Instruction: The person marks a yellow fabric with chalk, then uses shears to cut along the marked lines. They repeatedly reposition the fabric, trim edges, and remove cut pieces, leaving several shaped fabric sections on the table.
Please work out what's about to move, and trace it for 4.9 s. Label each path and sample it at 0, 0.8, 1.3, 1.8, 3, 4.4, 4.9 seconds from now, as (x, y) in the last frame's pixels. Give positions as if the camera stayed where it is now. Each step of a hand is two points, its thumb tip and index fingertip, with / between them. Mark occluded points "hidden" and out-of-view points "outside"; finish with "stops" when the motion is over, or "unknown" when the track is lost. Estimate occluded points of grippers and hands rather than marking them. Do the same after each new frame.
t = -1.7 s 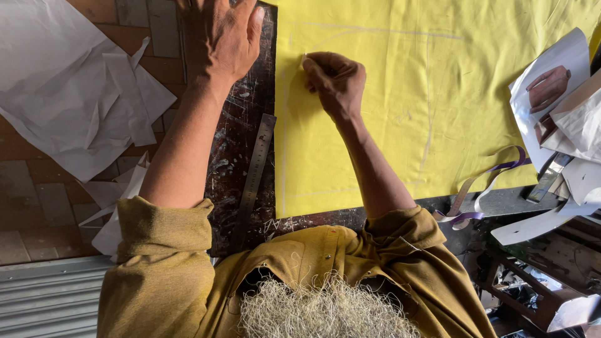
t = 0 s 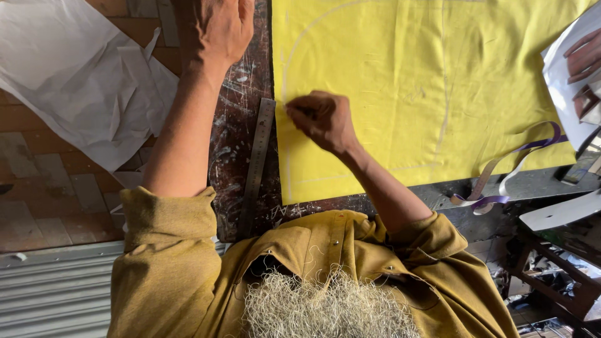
white tailor's chalk: (286, 106) (318, 184) (377, 172) (456, 134) hidden hidden hidden
steel ruler: (258, 155) (258, 155) (258, 155) (143, 107) hidden (454, 139) (454, 139)
red-handled shears: hidden hidden hidden hidden hidden (531, 46) outside
right hand: (292, 107)/(290, 105) (325, 183)/(320, 178) (379, 173)/(373, 167) (453, 141)/(451, 131) (522, 134)/(572, 114) (527, 68)/(543, 58) (567, 53)/(590, 26)

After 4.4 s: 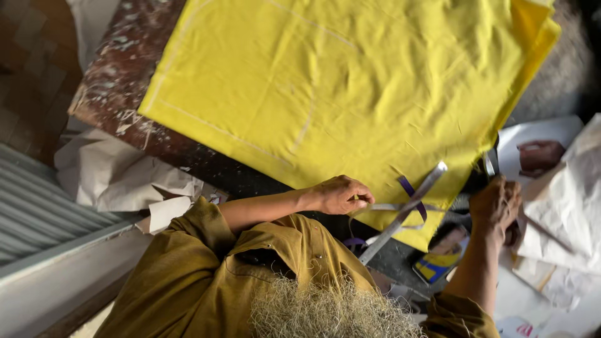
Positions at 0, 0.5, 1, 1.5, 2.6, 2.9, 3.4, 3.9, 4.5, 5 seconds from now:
red-handled shears: (492, 167) (535, 160) (332, 133) (357, 217) (341, 199) (358, 177) (367, 162) (374, 155) (383, 155) (394, 136)
left hand: (366, 205)/(370, 201) (378, 170)/(387, 148) (337, 147)/(335, 150) (316, 132)/(319, 111) (325, 121)/(329, 89) (325, 118)/(330, 88) (327, 117)/(332, 86) (325, 119)/(331, 89) (322, 123)/(330, 92) (320, 126)/(331, 93)
right hand: (485, 182)/(497, 180) (510, 153)/(528, 142) (326, 188)/(329, 176) (335, 236)/(335, 240) (327, 213)/(323, 228) (344, 191)/(337, 206) (356, 172)/(350, 193) (366, 163)/(356, 184) (371, 167)/(365, 187) (383, 149)/(378, 170)

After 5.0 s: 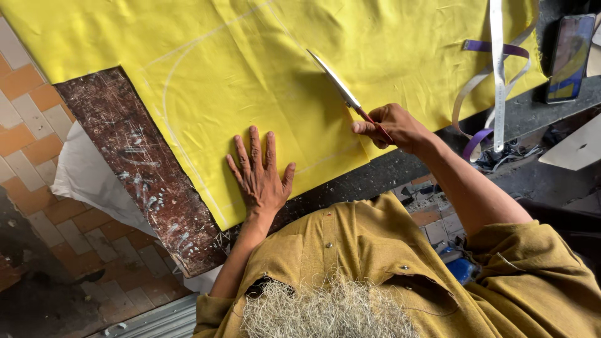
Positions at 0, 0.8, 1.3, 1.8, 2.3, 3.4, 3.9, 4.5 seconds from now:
red-handled shears: (351, 100) (335, 83) (318, 68) (303, 57) (298, 54) outside outside (200, 6)
left hand: (291, 162)/(269, 132) (291, 162)/(268, 132) (291, 161)/(268, 131) (291, 161)/(267, 131) (288, 155)/(264, 127) (290, 154)/(261, 137) (293, 152)/(264, 134) (294, 149)/(262, 131)
right hand: (353, 126)/(374, 137) (335, 117)/(361, 126) (310, 93)/(340, 109) (294, 79)/(317, 100) (289, 79)/(313, 97) outside outside (214, 22)/outside

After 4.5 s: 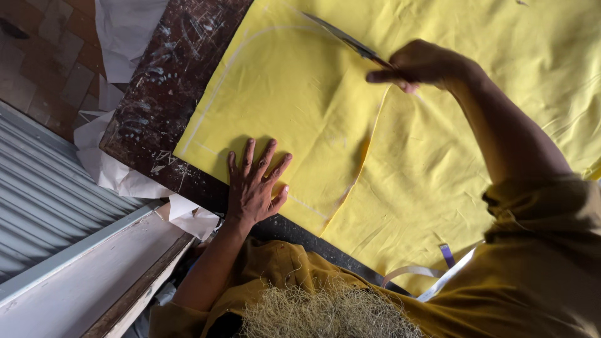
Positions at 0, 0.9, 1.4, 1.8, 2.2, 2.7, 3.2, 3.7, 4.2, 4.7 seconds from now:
red-handled shears: (366, 53) (296, 23) (422, 146) (374, 259) (375, 282) (378, 280) (441, 299) outside stops
chalk-marked yellow fabric piece: (286, 113) (286, 113) (274, 110) (277, 88) (308, 126) (307, 137) (312, 159) (314, 165) (313, 147) (317, 147)
left hand: (284, 188)/(289, 154) (285, 193)/(289, 159) (264, 172)/(271, 139) (322, 146)/(330, 111) (309, 207)/(332, 187) (347, 211)/(348, 209) (318, 214)/(319, 212) (303, 226)/(307, 225) (294, 207)/(295, 204) (298, 212)/(299, 209)
right hand: (368, 81)/(407, 88) (310, 57)/(351, 58) (416, 153)/(428, 168) (371, 250)/(367, 259) (340, 272)/(335, 285) (333, 265)/(323, 276) (342, 236)/(336, 247) outside outside outside

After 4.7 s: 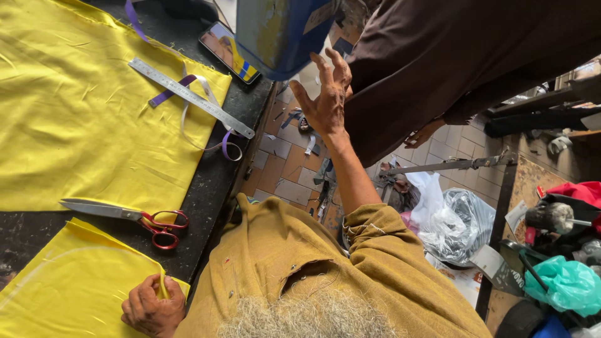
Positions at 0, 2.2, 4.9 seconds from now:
chalk-marked yellow fabric piece: (80, 286) (32, 306) hidden
blue plastic jerrycan: (285, 33) (195, 105) (427, 92)
left hand: (166, 279)/(161, 281) (194, 153)/(104, 65) unknown
right hand: (291, 82)/(315, 55) (257, 119)/(241, 112) (413, 131)/(394, 113)

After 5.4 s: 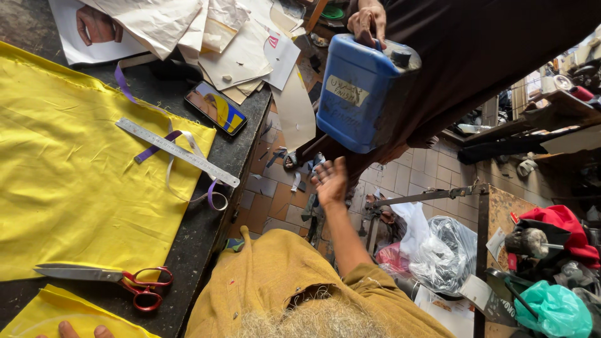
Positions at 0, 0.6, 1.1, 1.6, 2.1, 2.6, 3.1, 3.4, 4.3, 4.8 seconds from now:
red-handled shears: (115, 276) (115, 276) (122, 297) (137, 283) (139, 271) (173, 271) (174, 279) (166, 290) (151, 300) (152, 296)
right hand: (337, 158)/(330, 161) (231, 216)/(242, 211) (171, 308)/(176, 284) (173, 296)/(178, 277) (169, 285)/(173, 272) (195, 281)/(210, 279) (196, 282)/(219, 274) (187, 293)/(213, 280) (164, 306)/(194, 297) (166, 301)/(196, 291)

